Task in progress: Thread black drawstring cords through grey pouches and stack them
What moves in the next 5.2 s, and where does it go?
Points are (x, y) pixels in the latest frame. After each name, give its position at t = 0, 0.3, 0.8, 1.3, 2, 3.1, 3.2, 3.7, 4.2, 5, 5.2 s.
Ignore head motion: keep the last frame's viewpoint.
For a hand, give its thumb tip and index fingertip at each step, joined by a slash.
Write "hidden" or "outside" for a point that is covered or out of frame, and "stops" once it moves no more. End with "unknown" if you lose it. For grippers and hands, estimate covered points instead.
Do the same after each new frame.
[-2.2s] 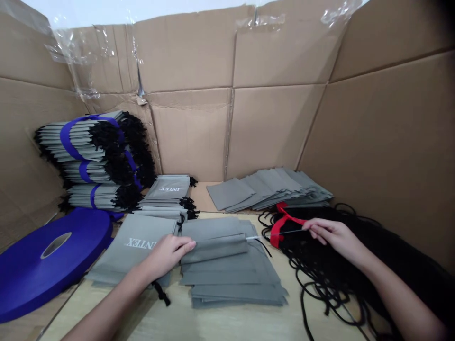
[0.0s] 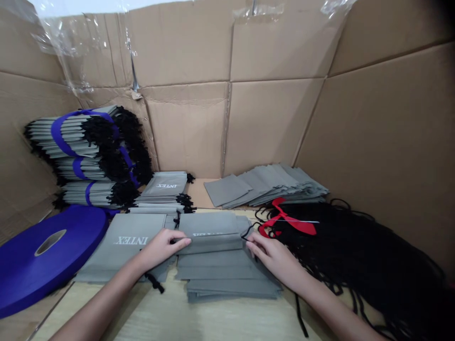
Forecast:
grey INTEX pouch: (211, 241) (210, 243) (209, 243) (209, 243) (209, 241) (217, 226) (216, 219) (226, 260) (224, 253) (219, 240) (215, 243)
black drawstring cord: (246, 236) (252, 237) (252, 235) (250, 236) (249, 232) (252, 240) (249, 241) (257, 234) (257, 248) (252, 238) (249, 237)
left hand: (190, 239)/(180, 251) (190, 240)/(180, 253) (189, 240)/(180, 253) (189, 241)/(180, 253) (188, 240)/(176, 250) (200, 238)/(208, 220) (230, 250)/(240, 232) (245, 236)/(238, 240) (244, 231)/(235, 239) (242, 223)/(238, 233) (239, 225)/(234, 233)
right hand: (250, 243)/(252, 251) (263, 236)/(262, 242) (266, 233)/(261, 235) (261, 241)/(253, 236) (259, 236)/(255, 236) (268, 230)/(257, 226) (264, 237)/(251, 230) (281, 230)/(270, 220) (272, 246)/(263, 235) (263, 232)/(259, 225) (262, 230)/(257, 225)

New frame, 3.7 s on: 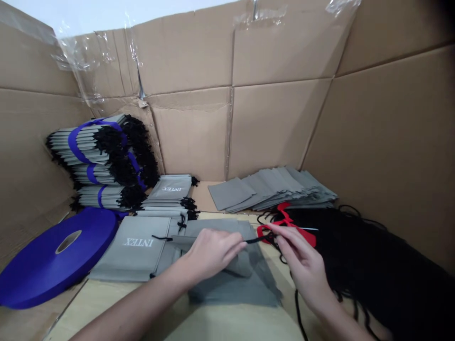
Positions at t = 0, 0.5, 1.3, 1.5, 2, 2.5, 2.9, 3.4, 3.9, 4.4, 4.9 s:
grey INTEX pouch: (224, 265) (223, 258) (219, 245) (215, 248) (211, 263) (210, 268) (210, 266) (211, 264) (207, 270) (202, 275) (214, 291)
black drawstring cord: (257, 240) (254, 248) (252, 237) (250, 237) (253, 245) (251, 250) (253, 245) (253, 243) (255, 245) (246, 240) (249, 238)
left hand: (243, 243)/(237, 246) (243, 237)/(235, 245) (242, 229)/(238, 238) (238, 231)/(234, 238) (245, 249)/(239, 254) (239, 255)/(234, 263) (242, 246)/(231, 255) (244, 247)/(239, 255) (243, 243)/(236, 255) (237, 242)/(239, 248) (248, 245)/(255, 247)
right hand: (279, 238)/(268, 227) (271, 254)/(262, 242) (264, 239)/(260, 230) (263, 237)/(258, 230) (268, 238)/(265, 224) (265, 239)/(263, 228) (269, 238)/(266, 224) (273, 239)/(270, 224) (281, 250)/(276, 245) (263, 241)/(253, 236) (253, 256)/(244, 256)

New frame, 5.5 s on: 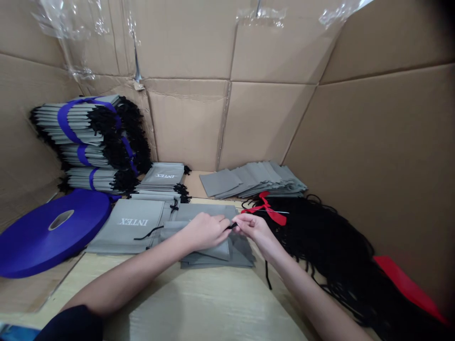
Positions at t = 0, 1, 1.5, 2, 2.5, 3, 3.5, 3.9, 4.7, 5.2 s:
grey INTEX pouch: (212, 251) (210, 246) (210, 260) (209, 268) (199, 266) (199, 264) (199, 260) (195, 259) (199, 262) (203, 266)
black drawstring cord: (232, 225) (233, 217) (237, 220) (234, 225) (228, 233) (230, 235) (231, 225) (224, 223) (227, 223) (230, 225)
left hand: (230, 232)/(227, 227) (235, 216)/(230, 227) (240, 220)/(237, 226) (234, 229)/(234, 222) (227, 238)/(228, 229) (228, 238)/(227, 227) (231, 231)/(226, 218) (224, 225)/(222, 213) (225, 226)/(226, 216) (229, 227)/(230, 214)
right hand: (234, 222)/(234, 221) (228, 225)/(232, 222) (240, 224)/(236, 222) (239, 227)/(232, 227) (232, 238)/(222, 236) (232, 233)/(227, 236) (233, 220)/(228, 221) (227, 223)/(226, 224) stops

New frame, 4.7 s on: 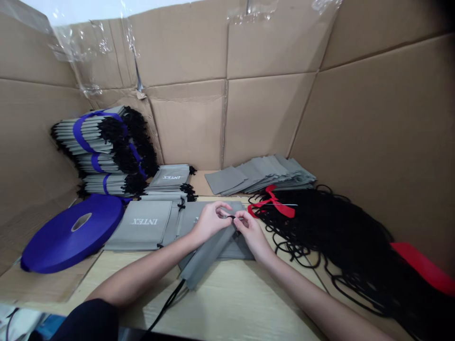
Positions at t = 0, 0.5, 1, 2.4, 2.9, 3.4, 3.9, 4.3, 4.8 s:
black drawstring cord: (232, 218) (235, 219) (234, 217) (237, 218) (235, 218) (235, 216) (238, 219) (240, 218) (241, 226)
left hand: (231, 220)/(232, 211) (235, 221)/(235, 208) (233, 219)/(237, 206) (238, 219)/(236, 218) (236, 219)/(234, 218) (232, 219)/(229, 218) (235, 221)/(236, 218) (241, 221)/(234, 220) (241, 228)/(234, 225)
right hand: (234, 217)/(236, 220) (235, 218)/(234, 219) (235, 216)/(238, 218) (238, 214)/(239, 221) (237, 215)/(233, 217) (238, 219)/(238, 224) (242, 215)/(242, 215) (243, 214)/(240, 216) (244, 224)/(238, 226)

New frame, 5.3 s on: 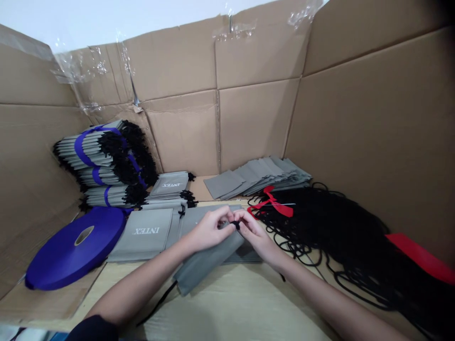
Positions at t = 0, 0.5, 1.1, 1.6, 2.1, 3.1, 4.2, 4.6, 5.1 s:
grey INTEX pouch: (208, 261) (210, 259) (209, 266) (210, 261) (209, 274) (207, 264) (205, 258) (206, 263) (202, 263)
black drawstring cord: (236, 224) (237, 224) (236, 229) (234, 223) (236, 229) (236, 227) (233, 225) (235, 230) (231, 232)
left hand: (235, 227)/(233, 227) (239, 226)/(230, 225) (232, 229)/(231, 228) (231, 225)/(229, 224) (233, 228)/(234, 229) (233, 230)/(232, 228) (230, 227)/(231, 227) (233, 231)/(234, 230) (229, 235)/(232, 233)
right hand: (238, 223)/(234, 223) (240, 221)/(238, 226) (235, 225)/(236, 230) (237, 221)/(236, 222) (238, 224)/(236, 229) (236, 220)/(235, 225) (234, 219)/(235, 227) (234, 223)/(235, 233) (233, 230)/(233, 237)

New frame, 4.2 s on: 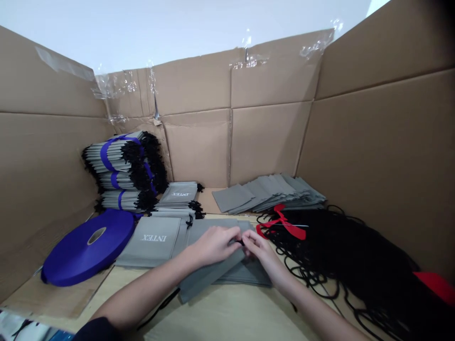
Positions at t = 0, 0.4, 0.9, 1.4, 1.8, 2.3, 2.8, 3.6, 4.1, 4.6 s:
black drawstring cord: (241, 242) (243, 247) (239, 248) (241, 244) (242, 238) (242, 240) (243, 237) (244, 241) (250, 236) (248, 237)
left hand: (239, 243)/(239, 243) (241, 248)/(242, 247) (237, 251)/(239, 249) (240, 244)/(238, 244) (238, 240)/(238, 242) (238, 241)/(240, 243) (241, 239)/(238, 243) (242, 244)/(245, 248) (241, 240)/(252, 237) (244, 240)/(244, 244)
right hand: (243, 235)/(243, 243) (242, 239)/(242, 250) (241, 246)/(240, 254) (243, 241)/(246, 249) (247, 237)/(247, 245) (247, 237)/(246, 244) (245, 234)/(247, 245) (245, 233)/(247, 246) (251, 227)/(260, 241) (249, 227)/(256, 246)

